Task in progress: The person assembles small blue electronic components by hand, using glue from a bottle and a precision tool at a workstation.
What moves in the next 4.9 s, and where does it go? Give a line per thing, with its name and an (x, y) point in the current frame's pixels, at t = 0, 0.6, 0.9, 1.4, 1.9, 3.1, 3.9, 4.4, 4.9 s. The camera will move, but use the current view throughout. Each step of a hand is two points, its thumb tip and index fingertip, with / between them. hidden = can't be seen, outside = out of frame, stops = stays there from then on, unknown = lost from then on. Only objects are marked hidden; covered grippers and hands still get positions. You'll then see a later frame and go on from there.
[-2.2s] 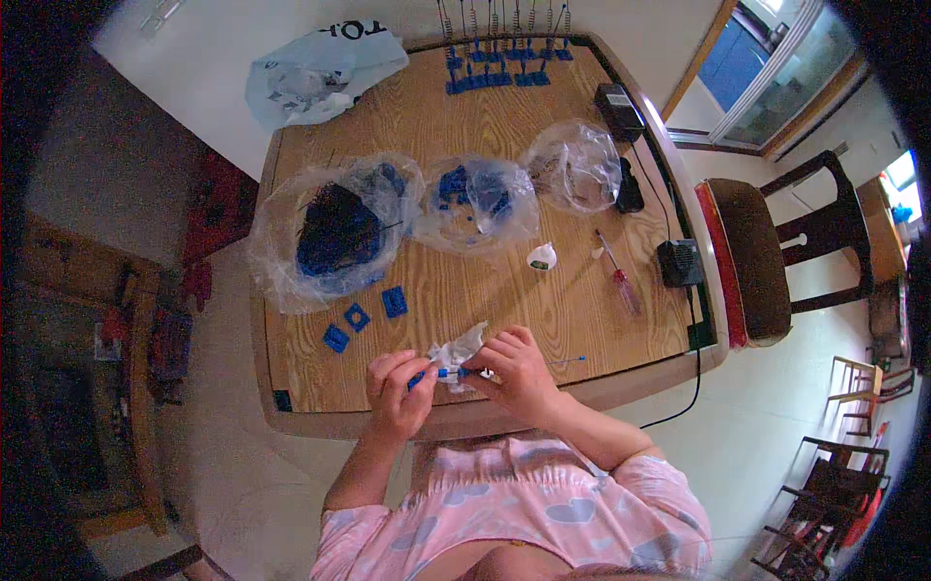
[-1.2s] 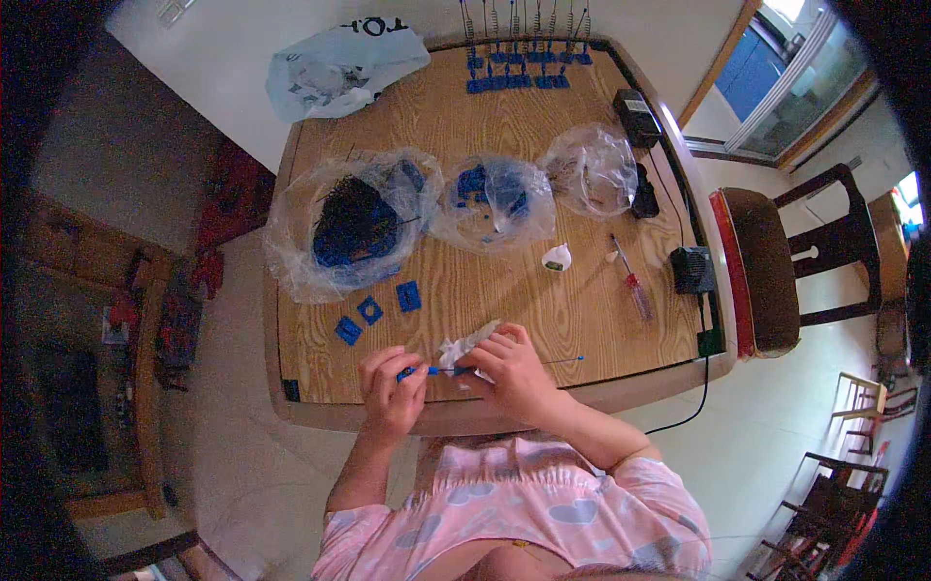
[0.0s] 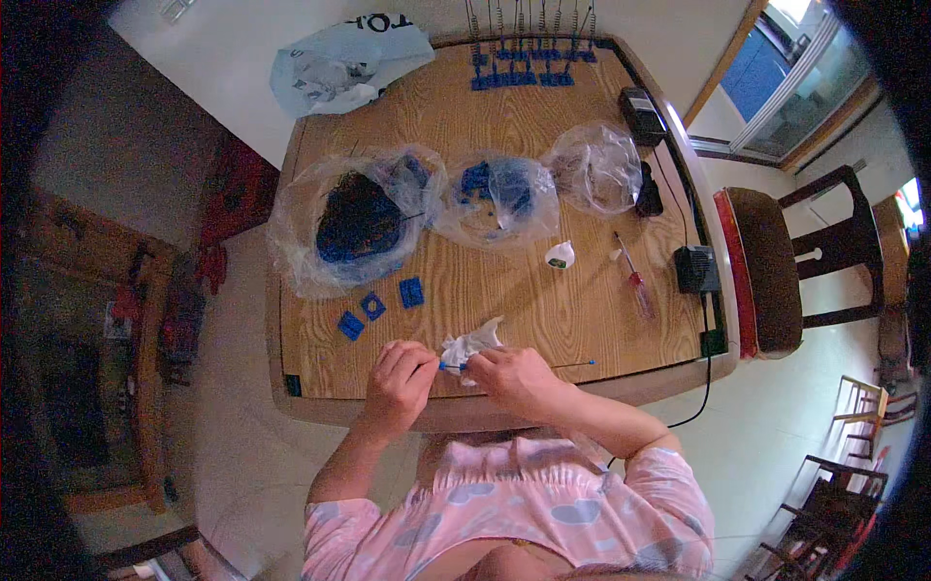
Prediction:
spring antenna with blue tips: (524, 366) (523, 358) (508, 367) (520, 362) (531, 358) (586, 333) (583, 328) (557, 343) (547, 354)
blue plastic base plate: (423, 362) (417, 347) (422, 351) (410, 350) (418, 351) (477, 290) stops
small blue plastic peg: hidden hidden hidden hidden hidden hidden (477, 232) (459, 319) (460, 330)
left hand: (432, 370)/(435, 361) (420, 354)/(415, 345) (430, 358)/(425, 347) (425, 364)/(429, 349) (433, 365)/(438, 353) (472, 243)/(469, 232) (475, 245)/(475, 235) (463, 322)/(463, 315) (439, 326)/(444, 319)
right hand: (477, 386)/(477, 368) (481, 365)/(486, 353) (469, 370)/(475, 361) (470, 373)/(480, 365) (481, 375)/(486, 363) (551, 320)/(553, 311) (549, 323)/(548, 314) (515, 342)/(519, 335) (495, 356)/(501, 345)

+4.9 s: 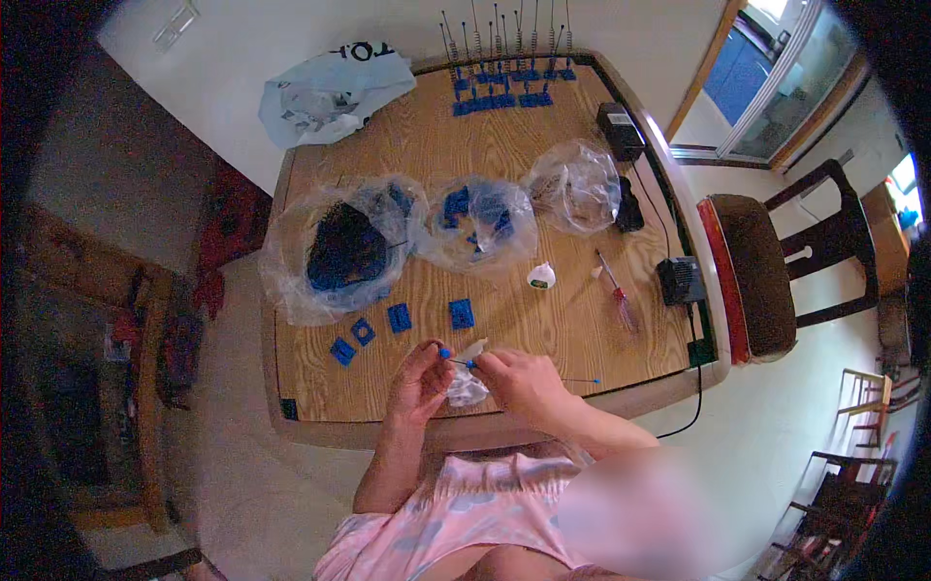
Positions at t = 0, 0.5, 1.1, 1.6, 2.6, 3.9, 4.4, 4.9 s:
spring antenna with blue tips: (529, 373) (532, 370) (536, 369) (535, 368) (559, 344) (546, 321) (550, 323) (550, 331)
blue plastic base plate: (461, 314) (461, 314) (461, 314) (461, 314) (461, 314) (447, 315) (444, 315) (427, 330)
small blue plastic peg: (445, 353) (445, 354) (450, 356) (452, 362) (442, 285) stops
left hand: (426, 350)/(431, 343) (429, 352)/(432, 345) (437, 354)/(435, 347) (440, 359)/(437, 353) (442, 303)/(441, 290) (466, 327)/(464, 311) (466, 334)/(466, 315) (428, 327)/(423, 314)
right hand: (479, 377)/(485, 367) (481, 375)/(485, 363) (486, 377)/(488, 365) (492, 380)/(489, 365) (513, 340)/(519, 334) (500, 329)/(500, 319) (503, 331)/(504, 323) (516, 337)/(503, 312)

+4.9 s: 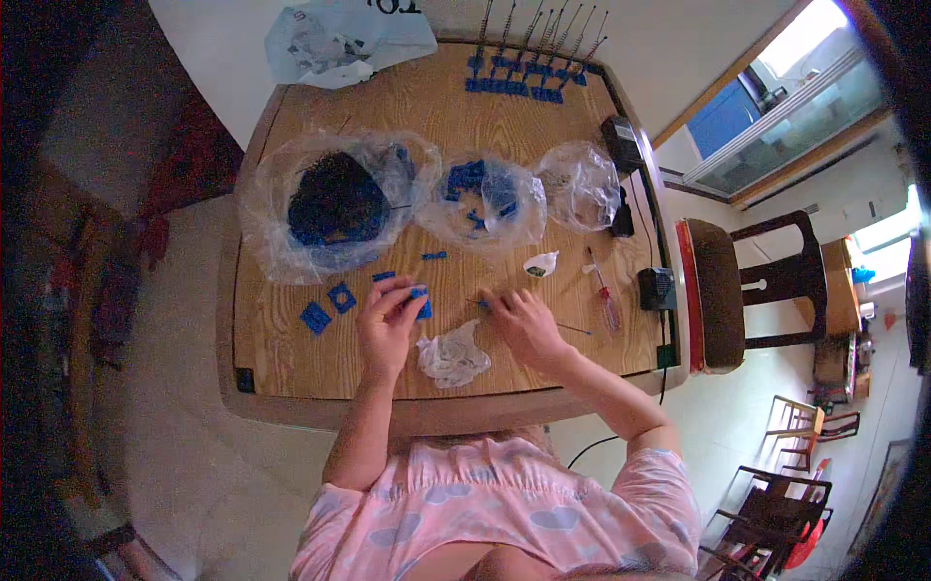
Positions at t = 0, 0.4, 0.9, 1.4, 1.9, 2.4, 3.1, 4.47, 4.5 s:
spring antenna with blue tips: (535, 318) (513, 328) (513, 326) (513, 326) (513, 326) (491, 370) (466, 407) (457, 421) (458, 421)
blue plastic base plate: (422, 304) (404, 338) (403, 325) stops
left hand: (417, 301)/(414, 286) (402, 343)/(396, 331) (397, 326)/(392, 317) (431, 367)/(434, 351) (445, 370)/(448, 360) (429, 365)/(426, 348) (421, 389)/(420, 378) (403, 407)/(398, 389) (404, 406)/(400, 390)
right hand: (499, 321)/(490, 294) (495, 340)/(489, 312) (462, 360)/(467, 347) (464, 364)/(460, 345) (482, 371)/(485, 358) (481, 367)/(489, 354) (452, 410)/(452, 390) (437, 422)/(443, 406) (435, 423)/(441, 405)

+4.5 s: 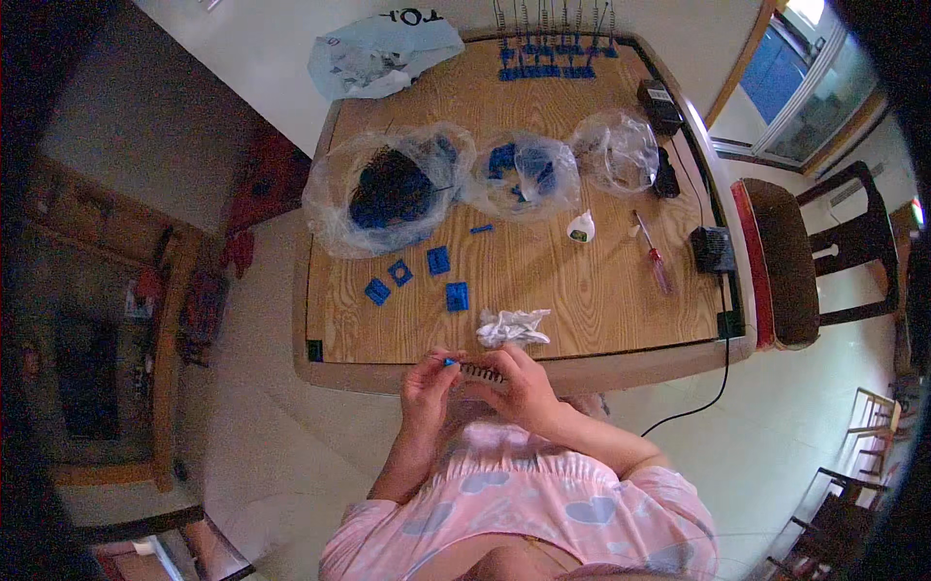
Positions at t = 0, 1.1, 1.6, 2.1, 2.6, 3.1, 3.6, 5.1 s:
spring antenna with blue tips: (496, 378) (581, 283) stops
blue plastic base plate: (457, 296) (457, 296) (457, 293) (455, 292) (455, 292) (455, 293) (445, 302) (449, 321)
red-handled screwdriver: (653, 254) (653, 254) (653, 254) (653, 254) (653, 254) (685, 265) (505, 334) (518, 336)
left hand: (453, 368)/(449, 352) (443, 318)/(435, 304) (467, 308)/(450, 283) (502, 340)/(504, 324) (500, 338)/(499, 323) (463, 307)/(453, 281) (452, 320)/(443, 296) (457, 337)/(450, 313)
right hand: (478, 382)/(483, 364) (537, 316)/(532, 294) (542, 332)/(539, 311) (551, 331)/(542, 305) (579, 310)/(579, 306) (674, 271)/(680, 266) (519, 349)/(513, 334) (538, 348)/(537, 330)

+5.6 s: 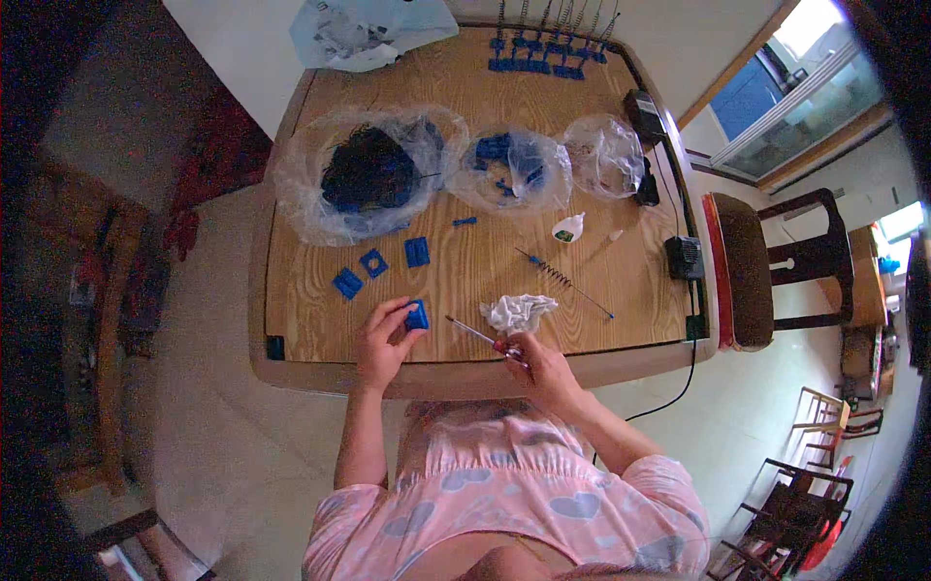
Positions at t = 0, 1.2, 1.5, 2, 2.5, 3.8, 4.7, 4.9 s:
red-handled screwdriver: (498, 346) (486, 345) (486, 345) (482, 351) (478, 353) (476, 352) (483, 344) (489, 342)
right hand: (512, 360)/(507, 343) (499, 358)/(491, 341) (497, 358)/(490, 340) (493, 363)/(486, 349) (481, 365)/(473, 347) (473, 356)/(464, 327) (491, 355)/(492, 345) (498, 352)/(499, 341)

